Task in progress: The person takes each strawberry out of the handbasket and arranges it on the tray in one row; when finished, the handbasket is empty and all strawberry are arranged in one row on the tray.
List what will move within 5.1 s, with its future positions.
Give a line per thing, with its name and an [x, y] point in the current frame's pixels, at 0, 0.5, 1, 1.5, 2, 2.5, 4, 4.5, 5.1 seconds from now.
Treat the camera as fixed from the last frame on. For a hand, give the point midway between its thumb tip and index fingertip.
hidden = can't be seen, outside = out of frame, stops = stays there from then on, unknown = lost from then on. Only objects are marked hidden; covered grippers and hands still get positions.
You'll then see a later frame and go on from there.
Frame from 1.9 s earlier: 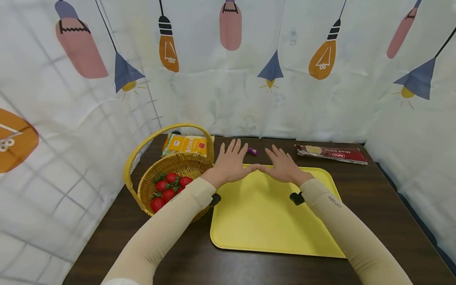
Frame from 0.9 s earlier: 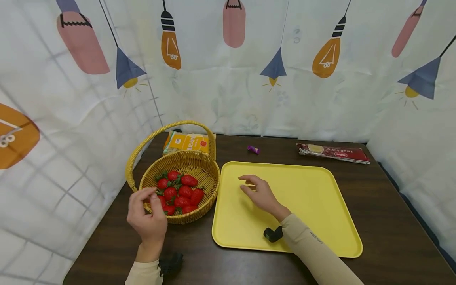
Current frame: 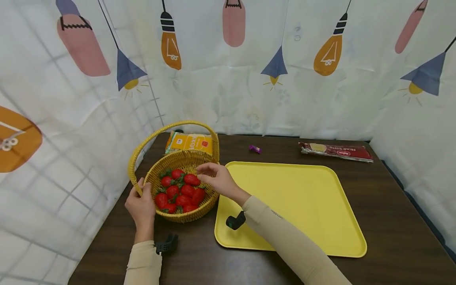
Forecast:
red strawberry: [199, 196] [199, 196] [199, 196] [195, 201] [195, 198] [197, 189] [235, 177] [236, 184] [233, 185]
right hand: [190, 174] [179, 182] [181, 195] [187, 206] [185, 201] [185, 192] [227, 177] [230, 183] [227, 183]

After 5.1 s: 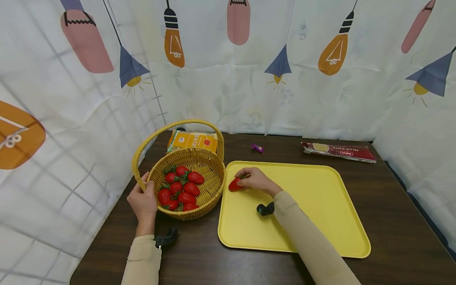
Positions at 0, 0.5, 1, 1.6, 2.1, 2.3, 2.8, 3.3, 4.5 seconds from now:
right hand: [229, 182] [226, 178] [223, 175] [223, 177] [232, 165] [223, 163] [183, 181] [177, 189] [174, 201]

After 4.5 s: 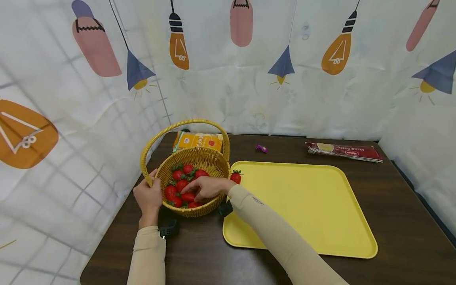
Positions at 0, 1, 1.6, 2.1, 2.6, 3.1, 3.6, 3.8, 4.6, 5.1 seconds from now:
red strawberry: [188, 197] [191, 197] [196, 185] [218, 183] [242, 178] [251, 180] [249, 180] [248, 180] stops
right hand: [180, 200] [179, 202] [182, 187] [205, 180] [233, 176] [242, 177] [243, 178] [243, 179] [241, 180] [246, 169]

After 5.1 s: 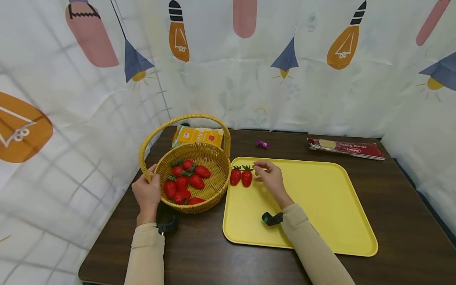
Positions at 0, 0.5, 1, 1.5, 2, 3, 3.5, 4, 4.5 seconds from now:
red strawberry: [196, 201] [196, 201] [196, 201] [196, 201] [194, 200] [193, 193] [207, 177] [241, 168] [263, 172]
right hand: [248, 166] [213, 171] [179, 190] [184, 199] [184, 203] [182, 195] [197, 176] [233, 165] [254, 169]

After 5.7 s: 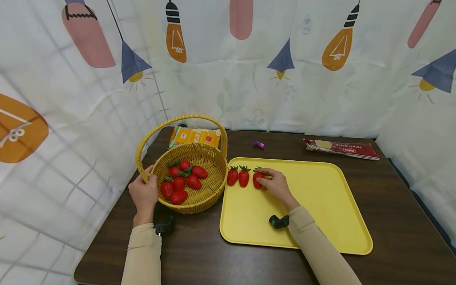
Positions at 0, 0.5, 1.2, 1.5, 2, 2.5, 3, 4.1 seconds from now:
right hand: [251, 176] [250, 176] [249, 176] [253, 174] [249, 164] [210, 168] [180, 180] [171, 202]

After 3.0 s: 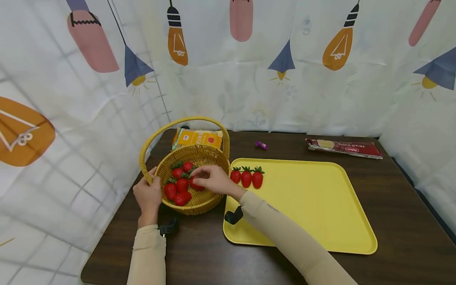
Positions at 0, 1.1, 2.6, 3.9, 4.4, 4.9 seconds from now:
red strawberry: [182, 199] [183, 201] [187, 200] [194, 186] [222, 181] [250, 181]
right hand: [183, 181] [175, 203] [176, 204] [181, 187] [213, 179] [242, 178]

